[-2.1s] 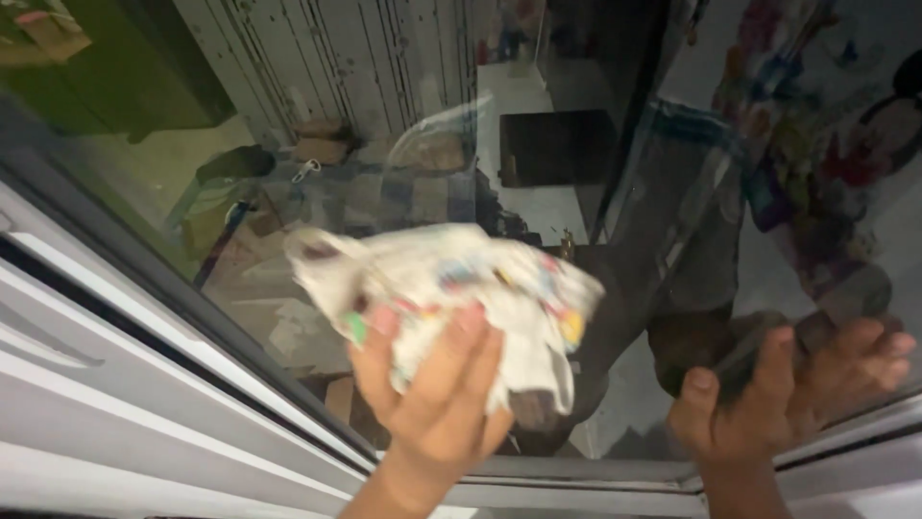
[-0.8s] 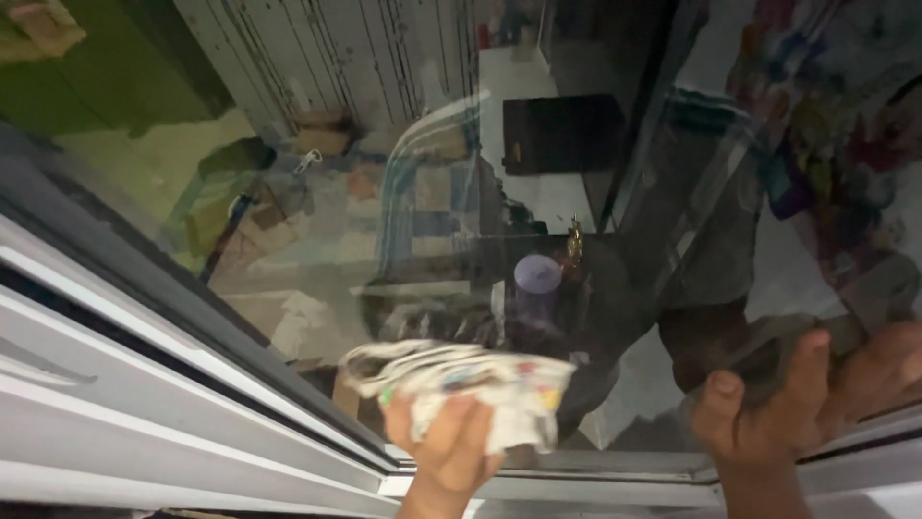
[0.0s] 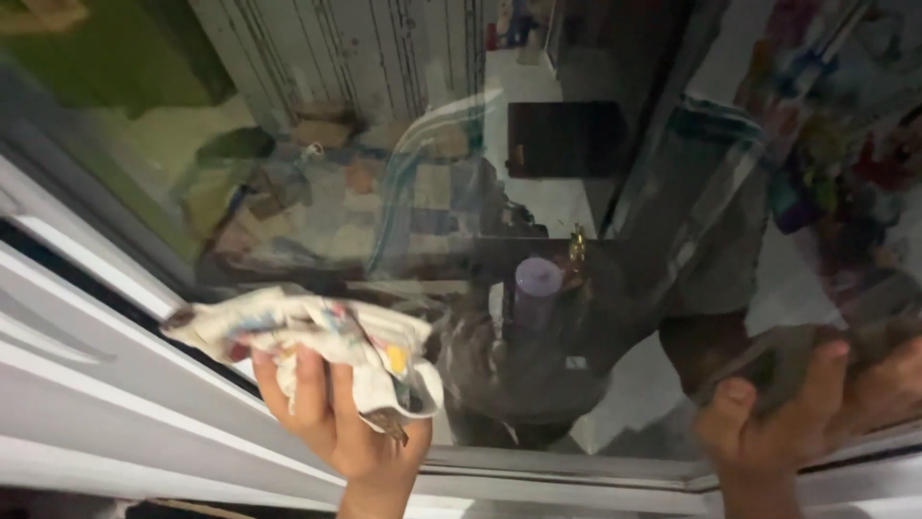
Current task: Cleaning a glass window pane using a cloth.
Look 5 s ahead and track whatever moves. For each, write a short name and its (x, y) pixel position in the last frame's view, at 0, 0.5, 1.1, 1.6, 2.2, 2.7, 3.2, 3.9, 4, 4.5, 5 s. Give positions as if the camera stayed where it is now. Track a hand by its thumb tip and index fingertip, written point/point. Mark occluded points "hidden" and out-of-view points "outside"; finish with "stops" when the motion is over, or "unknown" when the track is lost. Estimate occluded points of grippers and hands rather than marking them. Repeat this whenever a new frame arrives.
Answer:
white patterned cloth: (317, 349) (354, 373) (600, 393) (329, 361) (425, 375) (350, 367) (504, 384) (516, 379) (568, 395) (347, 378) (611, 389)
left hand: (412, 370)/(342, 352) (433, 399)/(379, 378) (609, 410)/(616, 405) (414, 391)/(350, 370) (478, 447)/(444, 386) (437, 391)/(376, 379) (533, 418)/(523, 405) (558, 438)/(542, 394) (587, 412)/(599, 408) (407, 386)/(369, 379) (640, 436)/(637, 400)
right hand: (738, 385)/(831, 343) (737, 391)/(815, 351) (722, 391)/(800, 348) (741, 400)/(831, 359) (737, 388)/(815, 350) (720, 391)/(799, 342) (725, 386)/(809, 342) (730, 377)/(818, 331) (728, 376)/(814, 330) (754, 378)/(829, 340) (725, 378)/(797, 329)

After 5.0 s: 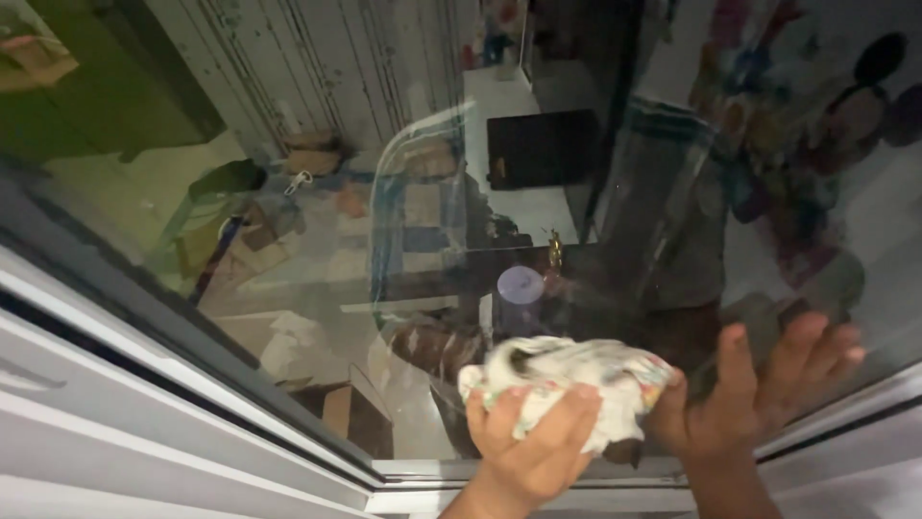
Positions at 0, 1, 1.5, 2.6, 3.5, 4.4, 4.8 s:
white patterned cloth: (569, 386) (476, 365) (584, 359) (670, 329) (745, 328) (711, 388) (701, 395)
left hand: (597, 430)/(593, 395) (560, 399)/(506, 372) outside/(489, 421) (412, 381)/(366, 348) (417, 374)/(373, 336) (429, 396)/(358, 371) (426, 405)/(356, 379)
right hand: (674, 369)/(732, 318) (670, 385)/(744, 315) (556, 403)/(652, 368) (587, 354)/(616, 336) (650, 335)/(728, 321) (627, 390)/(664, 390) (617, 407)/(609, 409)

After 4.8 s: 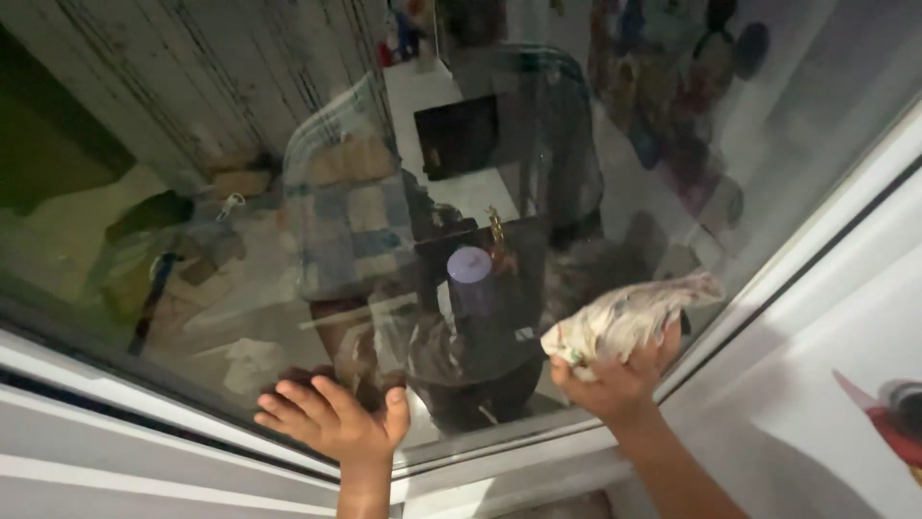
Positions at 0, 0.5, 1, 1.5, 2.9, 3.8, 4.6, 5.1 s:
white patterned cloth: (627, 320) (650, 309) (638, 311) (643, 302) (672, 304) (565, 361) (645, 311) (628, 327)
left hand: (394, 387)/(319, 377) (400, 389)/(321, 381) (398, 392)/(319, 385) (396, 395)/(323, 388) (390, 397)/(319, 387) (395, 397)/(329, 385) (397, 395)/(336, 386) (399, 399)/(340, 387)
right hand: (563, 349)/(553, 351) (585, 336)/(584, 344) (578, 339)/(605, 345) (581, 342)/(592, 325) (623, 321)/(635, 316) (550, 354)/(564, 350) (605, 332)/(622, 337) (588, 324)/(582, 319)

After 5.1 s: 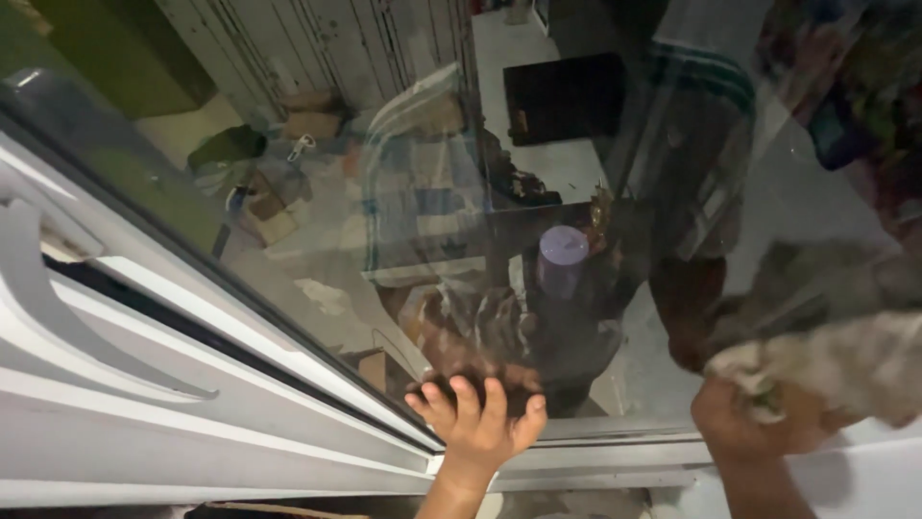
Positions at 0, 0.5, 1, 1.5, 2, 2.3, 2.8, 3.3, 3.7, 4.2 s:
white patterned cloth: (824, 368) (843, 382) (804, 328) (606, 399) (624, 380) (551, 391) (503, 405) (734, 377) (626, 327) (644, 360)
left hand: (537, 396)/(494, 376) (536, 400)/(497, 380) (537, 402)/(494, 382) (576, 502)/(529, 443) (648, 409)/(646, 401) (586, 413)/(561, 393) (558, 427)/(528, 399) (768, 426)/(743, 386) (666, 361)/(642, 350) (683, 410)/(666, 381)
right hand: (762, 353)/(758, 346) (755, 370)/(789, 369) (662, 359)/(686, 368) (577, 488)/(570, 453) (853, 415)/(848, 401) (879, 375)/outside (866, 359)/outside (859, 368)/outside (870, 368)/outside (868, 375)/outside

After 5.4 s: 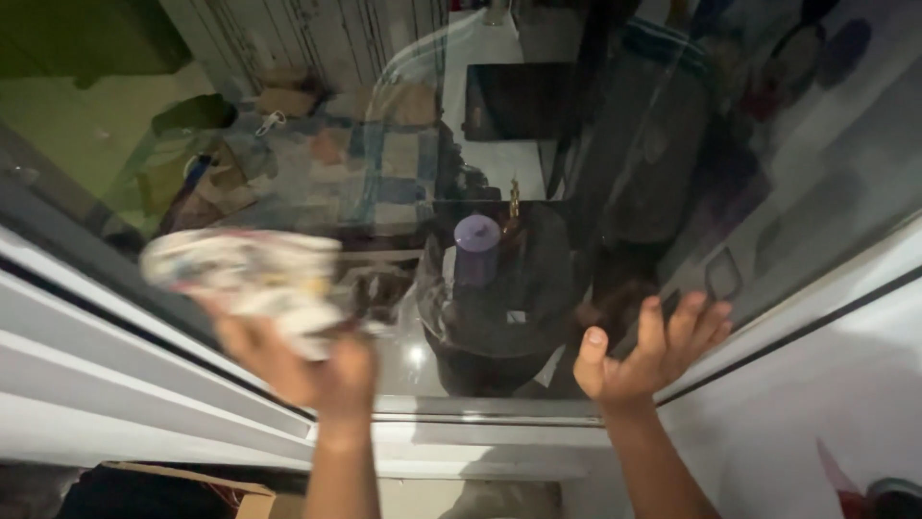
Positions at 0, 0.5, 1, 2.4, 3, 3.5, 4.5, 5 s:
white patterned cloth: (252, 278) (442, 318) (395, 297) (453, 327) (312, 279) (333, 304) (296, 346) (325, 328)
left hand: (327, 309)/(272, 295) (473, 362)/(447, 335) (444, 344)/(399, 319) (462, 365)/(459, 334) (347, 332)/(306, 301) (342, 349)/(328, 324) (314, 380)/(298, 362) (341, 374)/(328, 339)
right hand: (597, 327)/(650, 293) (591, 324)/(648, 293) (586, 325)/(639, 295) (543, 325)/(600, 295) (553, 328)/(610, 298) (548, 338)/(604, 313) (557, 347)/(605, 335) (554, 349)/(605, 332)

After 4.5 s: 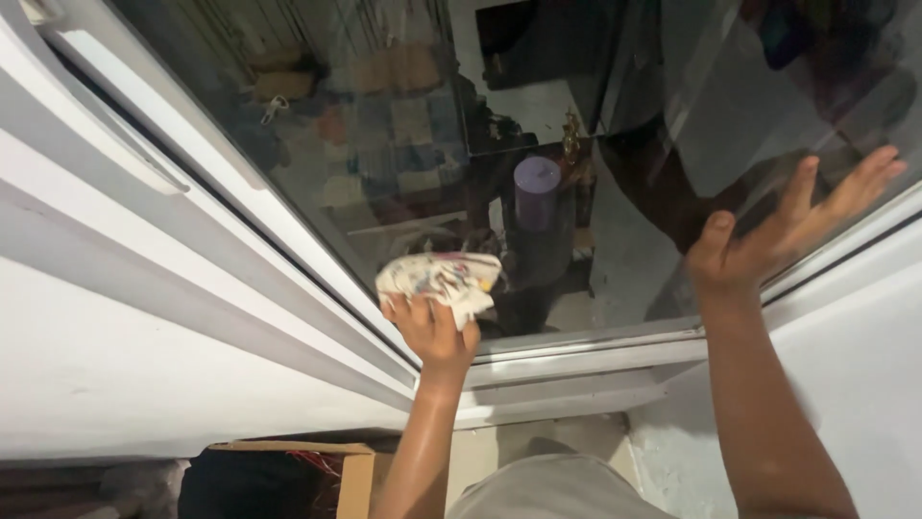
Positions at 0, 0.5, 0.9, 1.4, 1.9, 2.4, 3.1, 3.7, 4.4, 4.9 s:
white patterned cloth: (439, 283) (485, 248) (478, 215) (530, 279) (512, 266) (458, 212) (586, 266) (729, 252) (634, 262) (742, 247)
left hand: (464, 311)/(446, 297) (509, 289)/(490, 257) (499, 261)/(485, 225) (542, 308)/(538, 280) (530, 295)/(517, 279) (502, 247)/(472, 220) (648, 313)/(601, 275) (673, 335)/(694, 280) (460, 293)/(440, 269) (479, 292)/(459, 271)
right hand: (731, 212)/(806, 174) (728, 214)/(804, 171) (736, 204)/(814, 158) (738, 207)/(820, 161) (731, 205)/(806, 159) (725, 213)/(796, 161) (707, 288)/(721, 214) (669, 266)/(778, 247) (583, 279)/(615, 276) (682, 259)/(734, 265)

